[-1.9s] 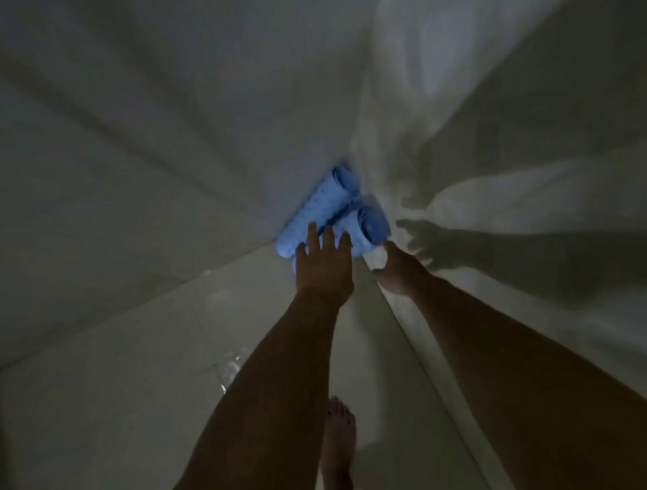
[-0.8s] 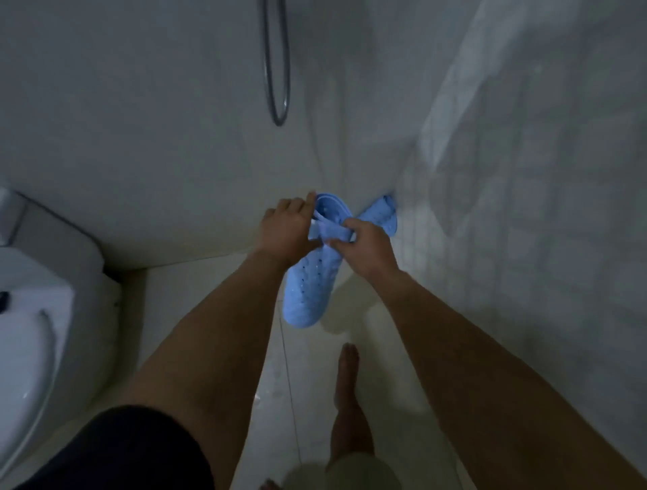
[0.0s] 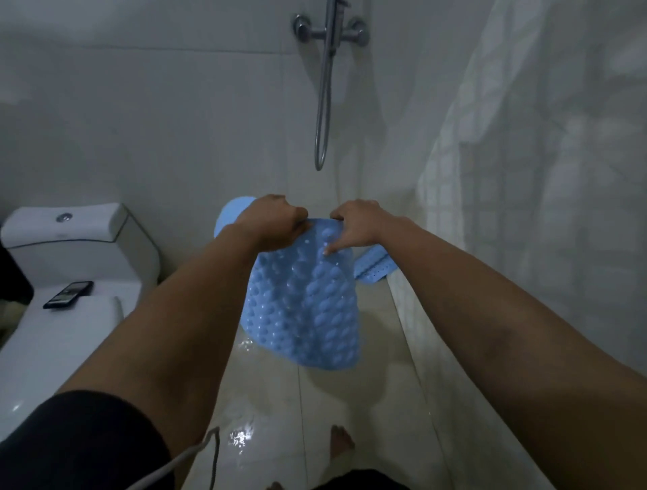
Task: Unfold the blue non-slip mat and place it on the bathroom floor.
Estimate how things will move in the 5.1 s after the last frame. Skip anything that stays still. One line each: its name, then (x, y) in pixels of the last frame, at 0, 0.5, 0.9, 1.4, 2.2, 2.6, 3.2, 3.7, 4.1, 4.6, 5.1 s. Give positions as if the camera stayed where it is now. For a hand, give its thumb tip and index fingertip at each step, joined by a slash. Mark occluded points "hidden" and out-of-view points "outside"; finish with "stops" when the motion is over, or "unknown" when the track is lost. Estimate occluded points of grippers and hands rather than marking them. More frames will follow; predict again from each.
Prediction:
blue non-slip bath mat: (301, 291) (301, 305) (313, 339) (311, 327) (290, 333) stops
left hand: (313, 221)/(294, 225) (291, 265)/(278, 263) (284, 326)/(268, 332) (279, 296)/(270, 289) (278, 349)/(267, 337) (272, 353)/(259, 341) (267, 342)/(255, 329) (263, 336)/(252, 323) (263, 333)/(252, 320) (259, 323)/(248, 311) (261, 324)/(247, 312)
right hand: (320, 251)/(338, 237) (377, 301)/(377, 301) (361, 328)/(364, 334) (336, 292)/(336, 284) (301, 345)/(307, 335) (282, 349)/(296, 331) (278, 335)/(293, 322) (277, 330)/(290, 318) (276, 326)/(289, 316) (280, 316)/(283, 314) (272, 316)/(273, 316)

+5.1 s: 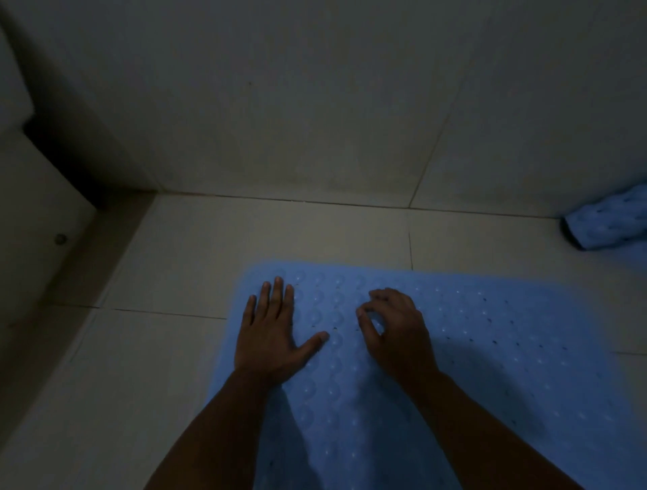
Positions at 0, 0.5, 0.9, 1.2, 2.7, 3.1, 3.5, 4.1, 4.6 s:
left hand: (323, 330)/(288, 282) (329, 320)/(303, 274) (329, 318)/(301, 272) (305, 290)/(296, 276) (396, 316)/(384, 282) (414, 323)/(384, 284) (398, 286)/(380, 278) (376, 293)/(364, 266) (390, 287)/(379, 258)
right hand: (363, 311)/(365, 311) (353, 314)/(357, 315) (351, 311)/(353, 311) (350, 292)/(356, 280) (420, 284)/(412, 273) (446, 295)/(441, 281) (437, 284)/(437, 275) (400, 322)/(422, 290) (417, 297)/(425, 278)

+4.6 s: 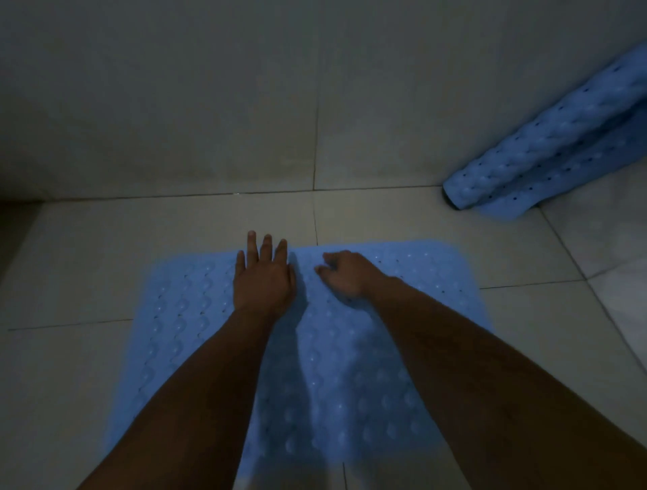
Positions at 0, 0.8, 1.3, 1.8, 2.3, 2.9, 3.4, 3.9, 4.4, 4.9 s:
left hand: (289, 262)/(280, 238) (412, 293)/(381, 255) (394, 266)/(378, 263) (380, 271)/(363, 248) (375, 270)/(358, 252) (399, 272)/(382, 250) (402, 273)/(384, 253) (461, 309)/(435, 272) (457, 308)/(433, 276) (375, 295)/(366, 273)
right hand: (316, 268)/(328, 251) (424, 259)/(419, 252) (434, 248)/(427, 244) (388, 285)/(402, 256) (386, 282)/(401, 252) (424, 293)/(442, 260) (420, 300)/(442, 259) (462, 262)/(458, 244) (484, 273)/(486, 255) (396, 288)/(404, 267)

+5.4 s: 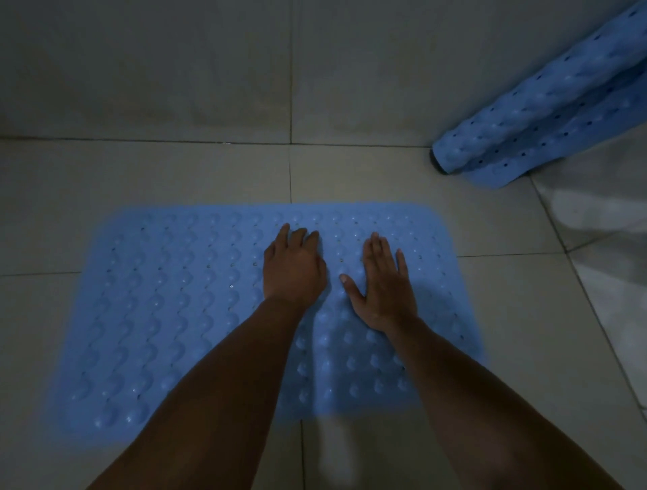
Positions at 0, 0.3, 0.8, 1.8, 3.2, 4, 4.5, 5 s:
left hand: (318, 257)/(310, 232) (312, 262)/(306, 236) (383, 281)/(355, 239) (290, 263)/(285, 243) (322, 285)/(294, 245) (268, 282)/(267, 249) (205, 277)/(202, 251) (196, 264)/(194, 235)
right hand: (346, 276)/(371, 243) (340, 274)/(363, 243) (372, 221)/(374, 229) (324, 257)/(331, 243) (316, 223)/(319, 226) (288, 238)/(297, 247) (226, 285)/(259, 246) (220, 265)/(257, 240)

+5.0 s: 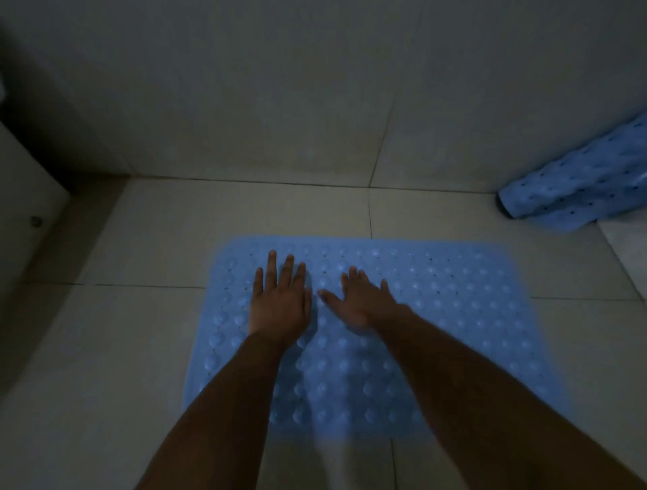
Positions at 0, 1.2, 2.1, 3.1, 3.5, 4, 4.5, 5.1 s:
left hand: (308, 288)/(300, 262) (321, 281)/(317, 257) (263, 287)/(256, 262) (310, 312)/(295, 276) (233, 293)/(226, 265) (207, 295)/(203, 273) (223, 282)/(213, 256) (272, 301)/(248, 270)
right hand: (321, 289)/(345, 270) (353, 260)/(355, 266) (281, 303)/(305, 276) (337, 268)/(330, 260) (272, 276)/(277, 270) (232, 310)/(261, 277) (250, 251)/(261, 254) (282, 242)/(284, 253)

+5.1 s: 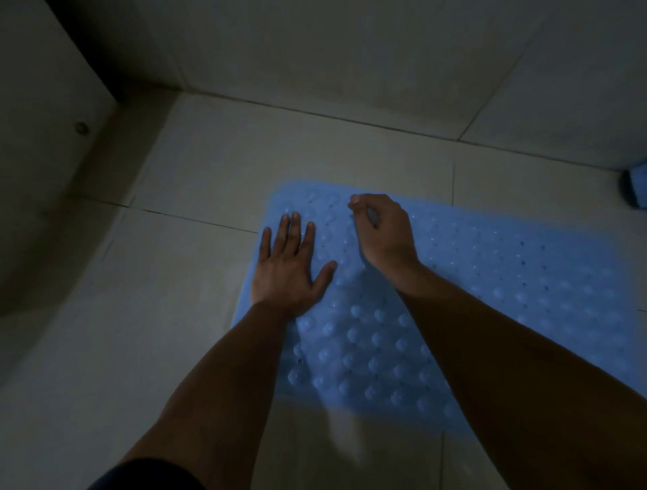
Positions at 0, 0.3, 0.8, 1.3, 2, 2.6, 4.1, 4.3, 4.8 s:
left hand: (331, 262)/(307, 222) (329, 260)/(309, 223) (332, 289)/(308, 248) (332, 292)/(309, 250) (285, 263)/(279, 235) (277, 256)/(270, 236) (416, 277)/(398, 264) (418, 293)/(413, 259) (384, 290)/(379, 252)
right hand: (357, 197)/(353, 210) (391, 218)/(387, 234) (373, 226)/(370, 236) (383, 252)/(386, 262) (303, 294)/(331, 257) (294, 293)/(324, 257) (459, 297)/(448, 286) (423, 305)/(433, 275) (397, 318)/(430, 279)

